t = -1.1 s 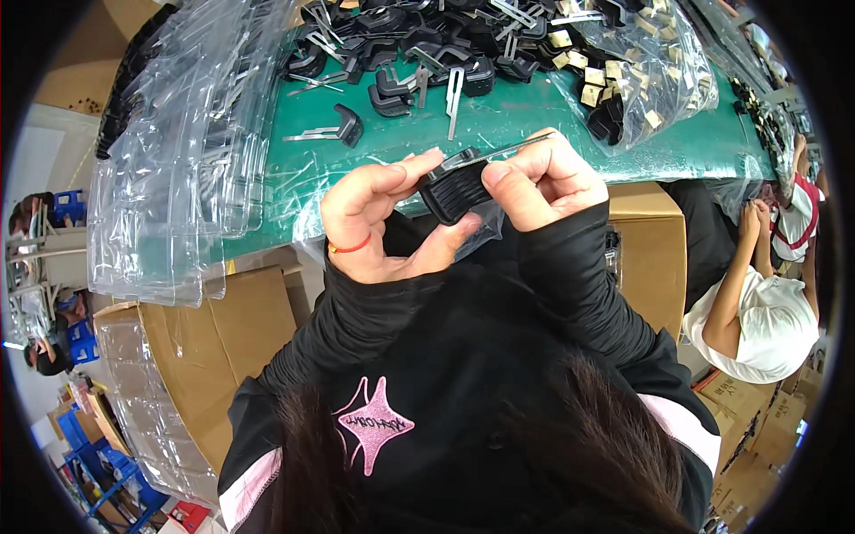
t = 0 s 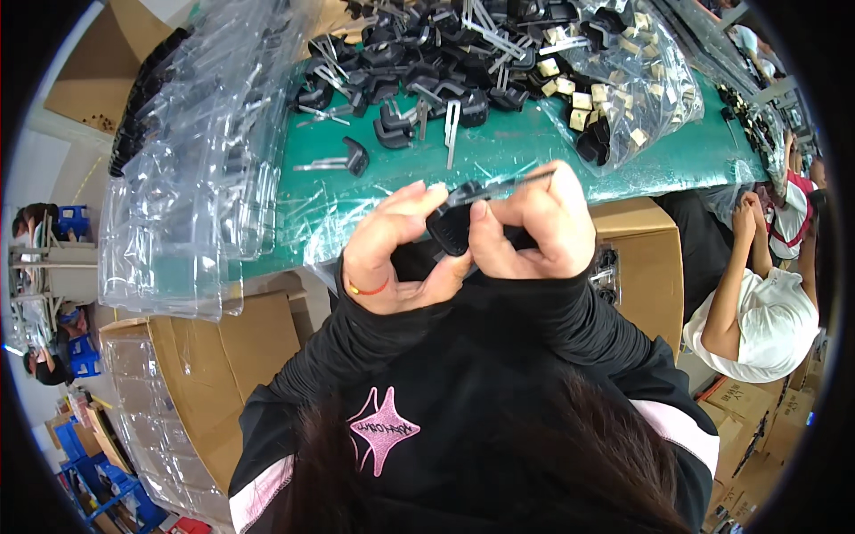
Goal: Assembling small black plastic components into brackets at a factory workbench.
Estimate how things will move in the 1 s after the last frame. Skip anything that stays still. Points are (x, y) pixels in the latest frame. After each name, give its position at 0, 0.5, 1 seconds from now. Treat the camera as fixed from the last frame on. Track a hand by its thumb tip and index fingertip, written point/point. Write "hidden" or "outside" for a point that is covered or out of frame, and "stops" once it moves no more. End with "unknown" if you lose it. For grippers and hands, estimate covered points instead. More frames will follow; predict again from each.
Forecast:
black plastic bracket with metal prong: (457, 220) (447, 251) (425, 234)
left hand: (470, 255)/(402, 221) (439, 259)/(437, 234) (413, 228)/(412, 214)
right hand: (482, 211)/(497, 220) (460, 259)/(474, 252) (471, 252)/(490, 239)

